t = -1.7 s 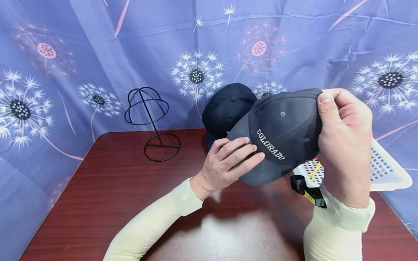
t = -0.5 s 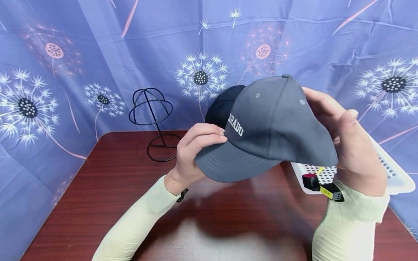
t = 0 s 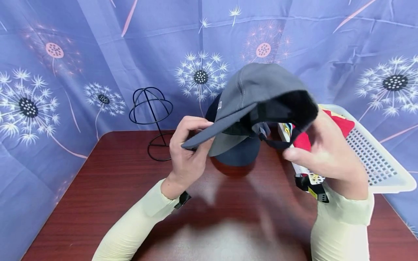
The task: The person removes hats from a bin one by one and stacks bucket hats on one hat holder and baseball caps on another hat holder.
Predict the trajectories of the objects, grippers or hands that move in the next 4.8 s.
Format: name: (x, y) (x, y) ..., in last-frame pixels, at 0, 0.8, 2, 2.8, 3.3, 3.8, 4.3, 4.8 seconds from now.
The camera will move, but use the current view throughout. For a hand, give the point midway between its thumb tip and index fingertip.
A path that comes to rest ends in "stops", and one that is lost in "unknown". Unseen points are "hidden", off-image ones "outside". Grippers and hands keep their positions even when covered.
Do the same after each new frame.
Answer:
gray Colorado baseball cap: (256, 102) (246, 103) (243, 107) (233, 112) (240, 123) (242, 122) (238, 124) (227, 130)
left hand: (215, 129) (211, 127) (205, 127) (214, 138) (234, 155) (240, 187) (181, 115) (183, 103)
right hand: (278, 122) (262, 121) (294, 107) (280, 113) (277, 102) (279, 103) (283, 100) (272, 109)

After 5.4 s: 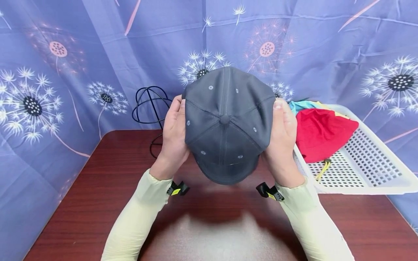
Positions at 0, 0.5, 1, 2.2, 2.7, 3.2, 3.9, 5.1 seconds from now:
gray Colorado baseball cap: (227, 124) (236, 111) (238, 110) (239, 118) (240, 119) stops
left hand: (193, 99) (204, 87) (211, 89) (216, 101) (216, 102) (215, 107) stops
right hand: (270, 105) (273, 90) (272, 91) (269, 106) (270, 109) (270, 105) (269, 109) (268, 111)

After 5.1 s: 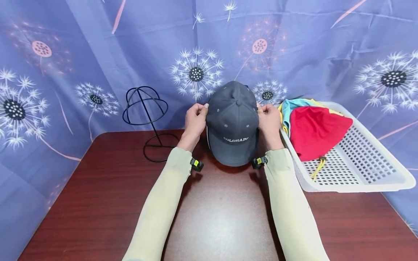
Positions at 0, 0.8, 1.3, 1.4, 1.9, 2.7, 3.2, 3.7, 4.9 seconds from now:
left hand: (210, 108) (210, 109) (209, 108) (209, 108) (205, 106) (217, 98) (255, 125) (285, 155) (303, 169)
right hand: (262, 110) (262, 110) (262, 110) (263, 110) (267, 110) (293, 98) (302, 99) (308, 104) (300, 115)

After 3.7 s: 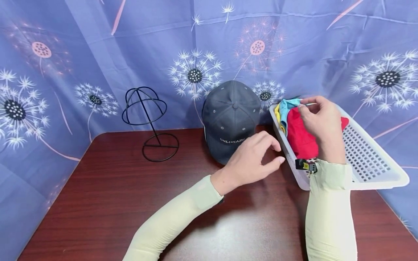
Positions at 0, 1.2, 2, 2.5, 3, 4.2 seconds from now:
left hand: (282, 154) (301, 168) stops
right hand: (304, 104) (297, 114) (295, 107) (294, 109) (306, 115) (325, 113)

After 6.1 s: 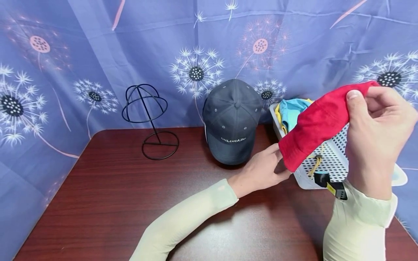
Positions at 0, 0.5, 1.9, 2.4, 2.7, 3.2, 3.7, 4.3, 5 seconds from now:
red bucket hat: (320, 123) (312, 142) (270, 146) (255, 146) (254, 149) (244, 149) (244, 153) (242, 152) (247, 121)
left hand: (292, 164) (278, 152) (240, 166) (238, 171) (240, 174) (239, 174) (238, 171) (231, 168) (191, 137)
right hand: (355, 92) (354, 102) (309, 113) (264, 170) (243, 192) (244, 191) (246, 180) (248, 176) (306, 140)

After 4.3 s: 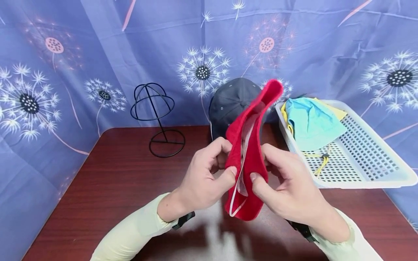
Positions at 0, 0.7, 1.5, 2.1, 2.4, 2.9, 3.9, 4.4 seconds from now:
red bucket hat: (248, 149) (254, 118) (255, 112) (247, 95) (243, 95) (243, 101) (219, 103) (193, 97)
left hand: (237, 164) (199, 133) (181, 109) (174, 105) (170, 104) (173, 106) (166, 96) (143, 86)
right hand: (254, 172) (313, 137) (340, 111) (325, 111) (314, 113) (308, 108) (278, 99) (249, 95)

